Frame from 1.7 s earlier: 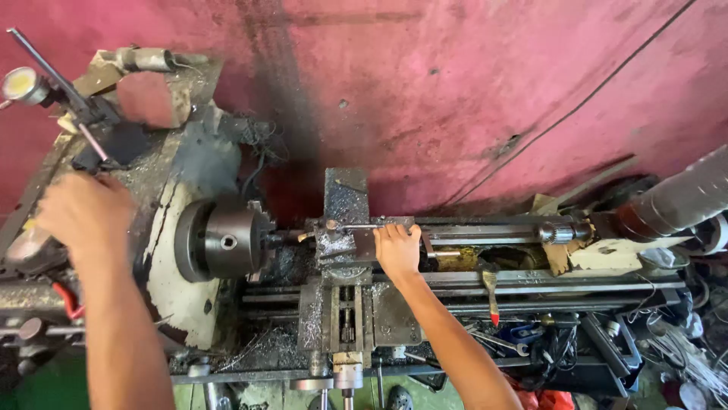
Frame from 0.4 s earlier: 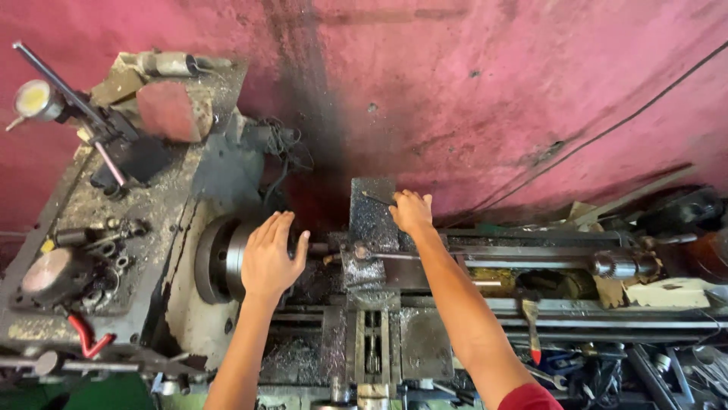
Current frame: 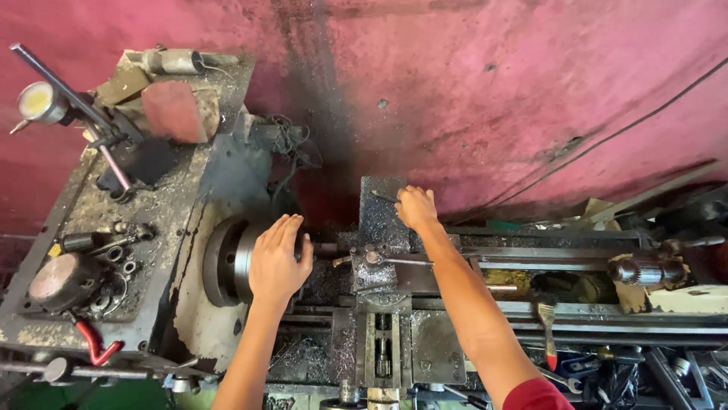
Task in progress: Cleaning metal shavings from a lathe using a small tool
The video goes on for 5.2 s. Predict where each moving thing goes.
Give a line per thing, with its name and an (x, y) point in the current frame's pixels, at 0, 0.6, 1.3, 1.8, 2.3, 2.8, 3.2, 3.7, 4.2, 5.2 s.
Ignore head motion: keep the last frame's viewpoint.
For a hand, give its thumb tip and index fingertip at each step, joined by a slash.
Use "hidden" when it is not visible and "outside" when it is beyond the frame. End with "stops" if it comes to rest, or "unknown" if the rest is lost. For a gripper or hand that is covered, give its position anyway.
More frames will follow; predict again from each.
dark metal tool bit: (387, 197) (390, 193) (381, 181) (310, 175) (219, 194) (178, 205) (173, 204) (169, 207) stops
left hand: (308, 233)/(302, 218) (303, 237)/(302, 220) (304, 242)/(299, 218) (306, 242)/(298, 216) (309, 241)/(297, 230) (305, 241)/(300, 237) (304, 241)/(299, 240) (302, 242)/(299, 242) (303, 235)/(297, 215) (307, 238)/(300, 217)
right hand: (398, 206)/(399, 200) (398, 207)/(402, 201) (392, 190)/(395, 188) (325, 185)/(328, 179) (237, 201)/(243, 196) (193, 208)/(198, 200) (185, 206)/(190, 199) (184, 208)/(192, 196) (375, 190)/(381, 206) (543, 331)/(569, 344)

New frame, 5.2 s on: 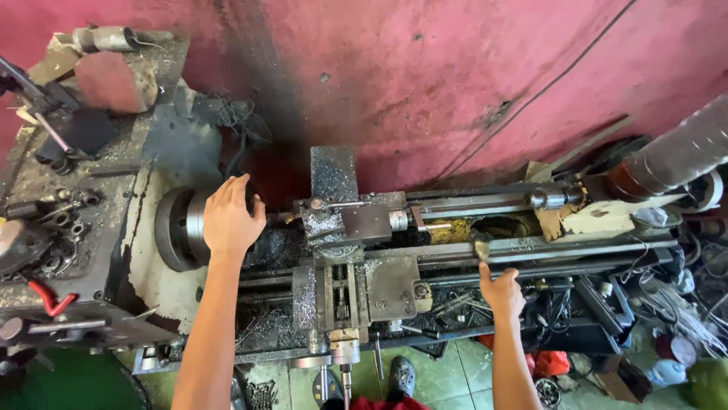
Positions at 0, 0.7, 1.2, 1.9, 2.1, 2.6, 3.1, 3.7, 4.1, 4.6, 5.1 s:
paintbrush with red-tipped handle: (483, 257) (522, 232) (504, 236) (476, 236) (441, 242) (388, 250) (391, 245) (387, 243) (409, 239) (425, 243) (392, 248)
right hand: (482, 266)/(505, 275) (518, 232)/(526, 233) (507, 237)/(514, 244) (479, 234)/(486, 240) (438, 240)/(444, 249) (396, 248)/(397, 251) (391, 244)/(393, 244) (384, 244)/(384, 247) (397, 243)/(398, 246) (426, 251)/(430, 246) (397, 249)/(399, 247)

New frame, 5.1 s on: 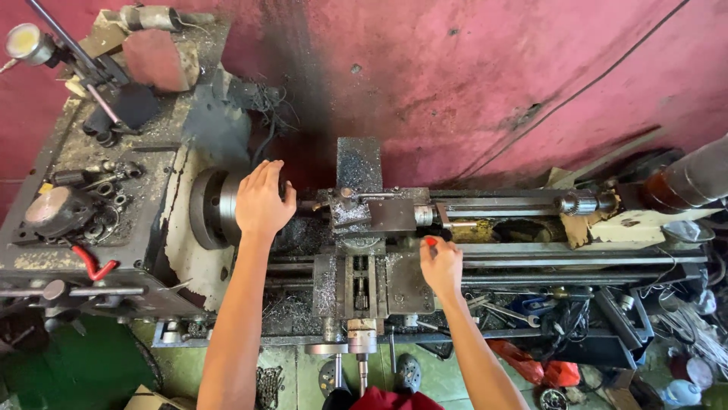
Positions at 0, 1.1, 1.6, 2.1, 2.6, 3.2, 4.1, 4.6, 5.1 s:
paintbrush with red-tipped handle: (420, 243) (438, 238) (452, 241) (459, 247) (449, 248) (423, 240) (414, 246) (423, 241) (413, 244)
right hand: (422, 244)/(424, 243) (443, 244)/(445, 240) (453, 243)/(456, 246) (458, 253)/(457, 253) (449, 250)/(447, 250) (422, 244)/(424, 239) (422, 249)/(417, 249) (426, 243)/(422, 243) (418, 248)/(415, 247)

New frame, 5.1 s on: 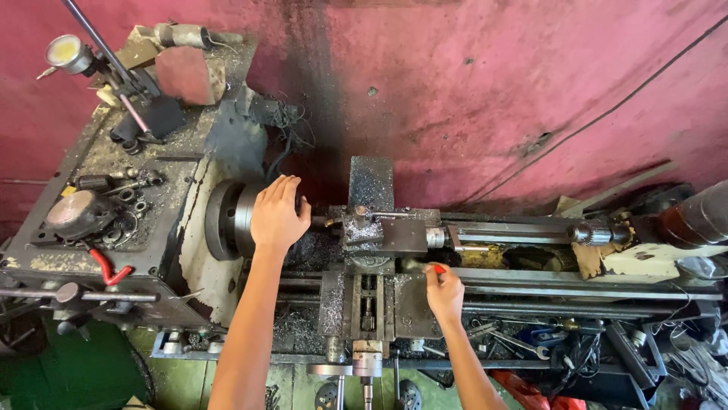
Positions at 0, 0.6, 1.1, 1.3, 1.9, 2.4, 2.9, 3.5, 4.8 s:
paintbrush with red-tipped handle: (423, 266) (431, 267) (436, 266) (463, 266) (484, 266) (461, 270) (495, 269) (508, 227) (493, 219)
left hand: (303, 197)/(299, 180) (304, 198)/(299, 180) (304, 198)/(298, 180) (304, 199)/(299, 181) (305, 199)/(299, 180) (305, 199)/(300, 181) (304, 198)/(300, 181) (305, 198)/(300, 181) (373, 196)/(370, 185)
right hand: (428, 271)/(425, 269) (432, 272)/(434, 267) (442, 270)/(442, 268) (459, 271)/(461, 269) (484, 276)/(484, 274) (467, 275)/(467, 272) (491, 272)/(492, 272) (508, 227)/(510, 228) (502, 221)/(502, 218)

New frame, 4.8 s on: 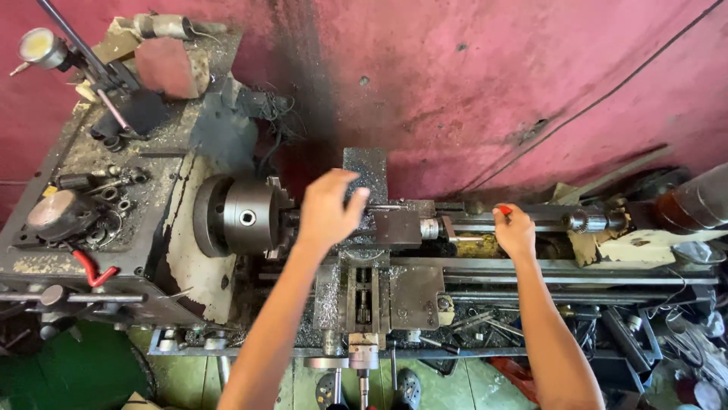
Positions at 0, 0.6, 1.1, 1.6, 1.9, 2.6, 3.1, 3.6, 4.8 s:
paintbrush with red-tipped handle: (488, 208) (506, 200) (475, 190) (459, 184) (467, 202) (475, 199) (468, 199) (448, 194) (431, 190)
left hand: (363, 188)/(361, 177) (407, 210)/(381, 207) stops
right hand: (497, 211)/(496, 208) (511, 204)/(513, 202) (482, 188)/(482, 190) (469, 184)/(468, 184) (471, 199)/(471, 201) (480, 197)/(483, 200) (473, 197)/(476, 198) (451, 191)/(450, 189) (434, 187)/(434, 187)

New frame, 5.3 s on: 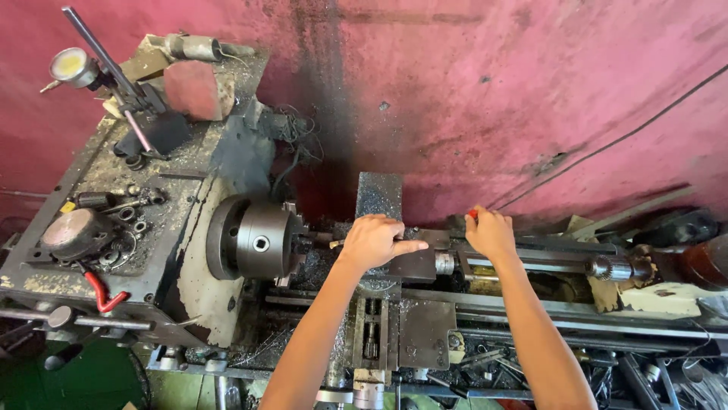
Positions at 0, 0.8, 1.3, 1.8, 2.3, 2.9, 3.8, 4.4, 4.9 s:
paintbrush with red-tipped handle: (464, 220) (441, 214) (424, 212) (419, 215) (426, 219) (440, 208) (438, 214) (427, 214) (423, 218)
right hand: (465, 219)/(470, 219) (442, 211)/(443, 210) (423, 207)/(427, 210) (418, 215)/(421, 218) (425, 219)/(424, 218) (447, 202)/(451, 204) (441, 210)/(448, 215) (429, 208)/(433, 213) (424, 213)/(426, 217)

